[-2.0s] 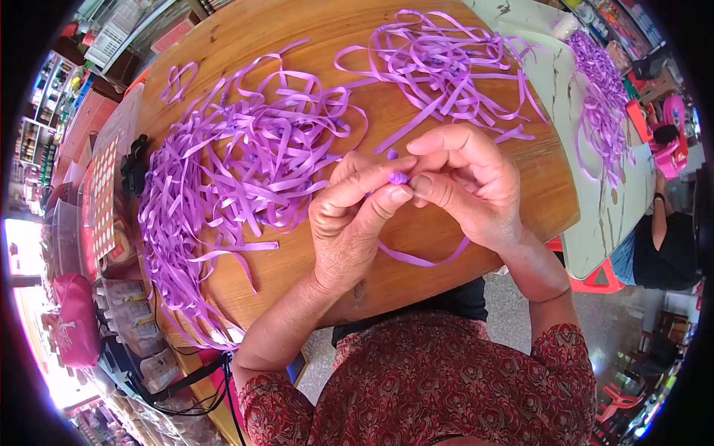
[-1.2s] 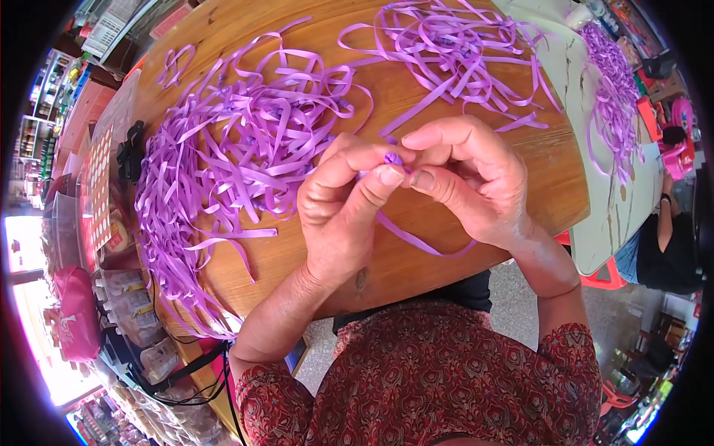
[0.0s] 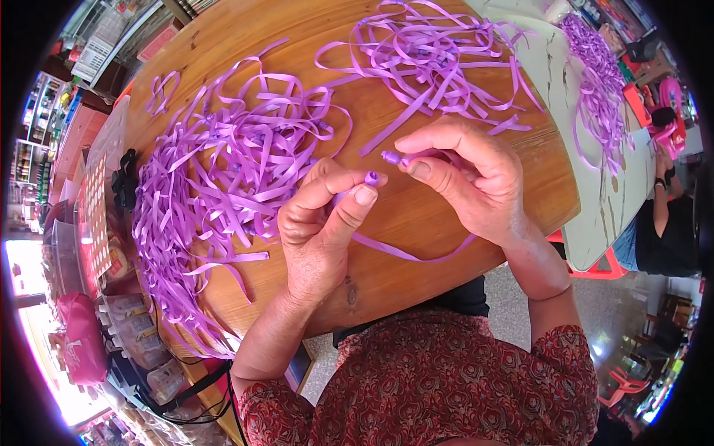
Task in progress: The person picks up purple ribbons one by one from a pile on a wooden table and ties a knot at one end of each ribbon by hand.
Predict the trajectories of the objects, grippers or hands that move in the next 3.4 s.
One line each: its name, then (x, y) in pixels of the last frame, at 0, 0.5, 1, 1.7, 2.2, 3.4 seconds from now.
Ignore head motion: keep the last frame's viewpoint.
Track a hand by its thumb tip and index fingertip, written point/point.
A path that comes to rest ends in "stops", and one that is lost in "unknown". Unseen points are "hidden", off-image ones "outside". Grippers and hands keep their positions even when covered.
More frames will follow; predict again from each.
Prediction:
left hand: (374, 192)/(376, 176) (379, 194)/(376, 174) (383, 196)/(377, 173) (391, 203)/(391, 182) (401, 216)/(400, 197) (397, 220)/(395, 207)
right hand: (413, 167)/(404, 150) (409, 184)/(402, 149) (405, 185)/(394, 166) (405, 200)/(402, 180) (409, 218)/(412, 194) (404, 225)/(387, 177)

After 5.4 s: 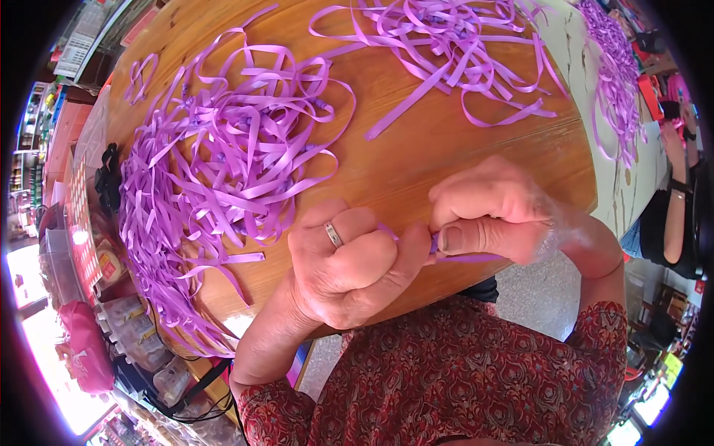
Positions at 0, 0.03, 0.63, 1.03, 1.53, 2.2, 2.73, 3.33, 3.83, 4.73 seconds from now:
purple ribbon: (463, 259) (463, 260) (459, 283) (454, 287) (578, 151) (625, 139) (623, 129) stops
small bunch of purple ribbons: (444, 33) (444, 33) (444, 33) (444, 33) (444, 33) (444, 33) (440, 29) (440, 30) (239, 100) hidden
left hand: (389, 262)/(416, 231) (390, 263)/(417, 231) (408, 222)/(404, 181) (392, 197)/(386, 162) (352, 172)/(356, 145) (380, 183)/(390, 172) (400, 191)/(408, 181) (416, 190)/(422, 180) (434, 217)/(441, 194) (430, 212)/(434, 197)
right hand: (438, 259)/(446, 240) (437, 259)/(446, 244) (431, 204)/(422, 220) (443, 191)/(441, 168) (627, 134)/(622, 121) (631, 101)/(636, 92) (482, 49)/(467, 35) (475, 18)/(474, 13) (208, 89)/(211, 85) (374, 0)/outside

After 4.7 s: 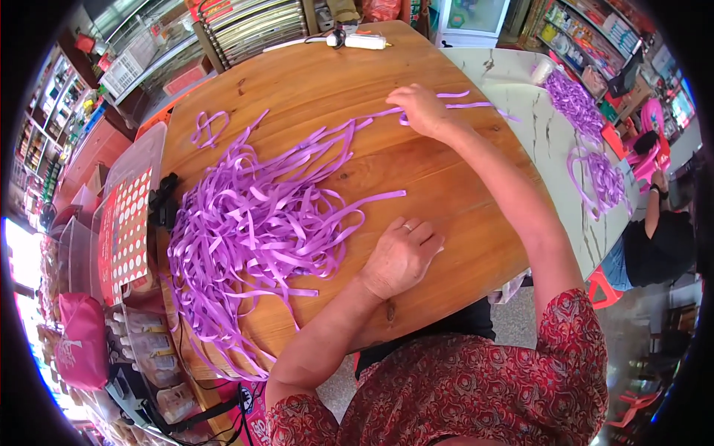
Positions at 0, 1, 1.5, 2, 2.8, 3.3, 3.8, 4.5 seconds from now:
purple ribbon: (446, 106) (454, 113) (432, 118) (451, 134) (453, 146) (445, 183) stops
left hand: (436, 253)/(438, 240) (411, 149)/(396, 118) (272, 176)/(246, 170) (425, 194)/(418, 185) (309, 162)/(316, 154) (399, 194)/(393, 159) (429, 192)/(428, 188) (455, 193)/(458, 193)
right hand: (395, 109)/(385, 102) (460, 112)/(454, 107) (454, 120)/(448, 115) (449, 144)/(441, 122) (478, 155)/(470, 148) (481, 177)/(470, 165) (483, 182)/(476, 172) (494, 164)/(486, 157)

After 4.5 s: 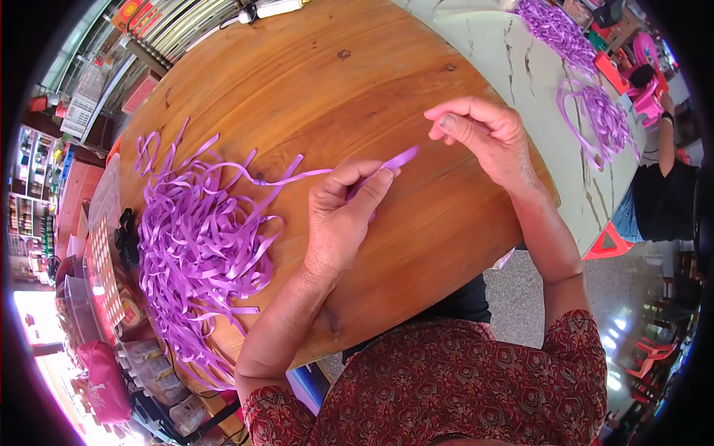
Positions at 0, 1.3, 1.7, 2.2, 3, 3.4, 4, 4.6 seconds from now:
purple ribbon: (346, 178) (346, 168) (336, 165) (339, 167) (328, 178) (322, 176) stops
left hand: (388, 174)/(395, 172) (390, 177)/(389, 170) (384, 179)/(383, 167) (386, 180)/(385, 172) (383, 179)/(385, 181) (381, 173)/(379, 177) (379, 178)/(374, 172) (366, 177)/(373, 169)
right hand: (441, 124)/(429, 115) (421, 196)/(411, 190) (407, 182)/(388, 165) (400, 177)/(392, 159) (409, 192)/(387, 174) (402, 173)/(390, 152) (392, 172)/(397, 169) (391, 171)/(389, 169)

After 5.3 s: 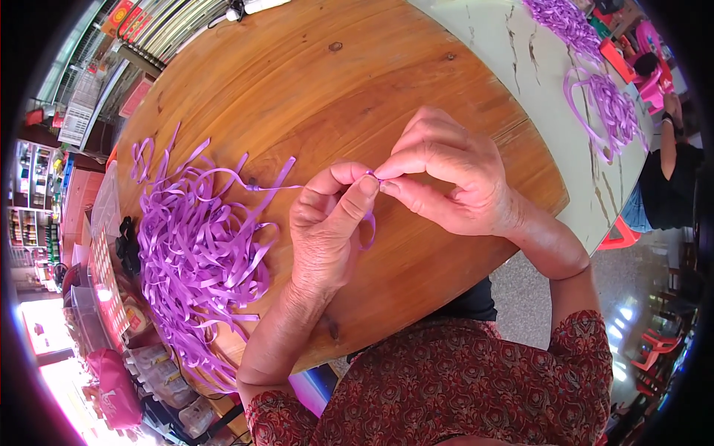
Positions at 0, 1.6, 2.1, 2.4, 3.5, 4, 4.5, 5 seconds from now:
left hand: (365, 178)/(368, 171) (368, 185)/(376, 176) (377, 189)/(379, 180) (374, 187)/(376, 178) (374, 188)/(375, 181) (369, 185)/(372, 181) (376, 179)/(377, 183) (361, 177)/(364, 180)
right hand: (396, 179)/(389, 171) (418, 139)/(404, 123) (400, 181)/(398, 168) (403, 174)/(397, 166) (406, 159)/(410, 157) (413, 153)/(401, 135) (410, 178)/(398, 161) (403, 168)/(399, 151)

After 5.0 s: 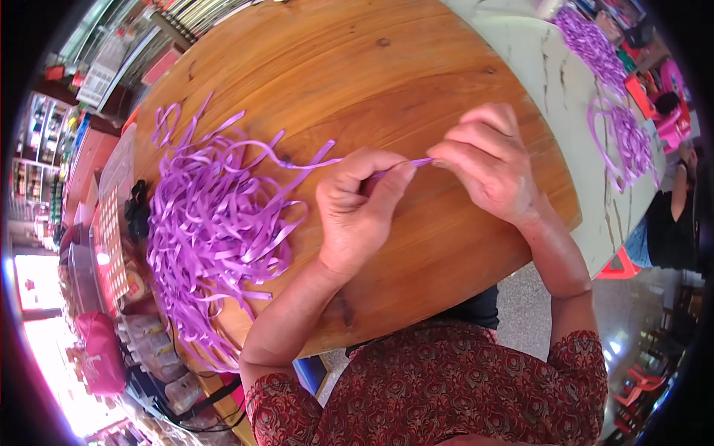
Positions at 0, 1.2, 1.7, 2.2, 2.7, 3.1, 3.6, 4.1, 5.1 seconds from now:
purple ribbon: (343, 161) (363, 179) (367, 177) (377, 155) (372, 176) (386, 168) (364, 156) (367, 155) (373, 159)
left hand: (404, 168)/(407, 172) (400, 174)/(401, 168) (397, 170)/(399, 169) (363, 160)/(362, 156) (395, 173)/(397, 167) (397, 169)/(395, 153) (412, 178)/(411, 160) (412, 173)/(412, 167) (416, 183)/(412, 179)
right hand: (442, 167)/(442, 149) (446, 170)/(445, 160) (451, 166)/(447, 157) (465, 134)/(468, 115) (435, 170)/(429, 151) (436, 197)/(422, 187) (427, 175)/(415, 154) (426, 177)/(424, 157) (438, 186)/(437, 165)

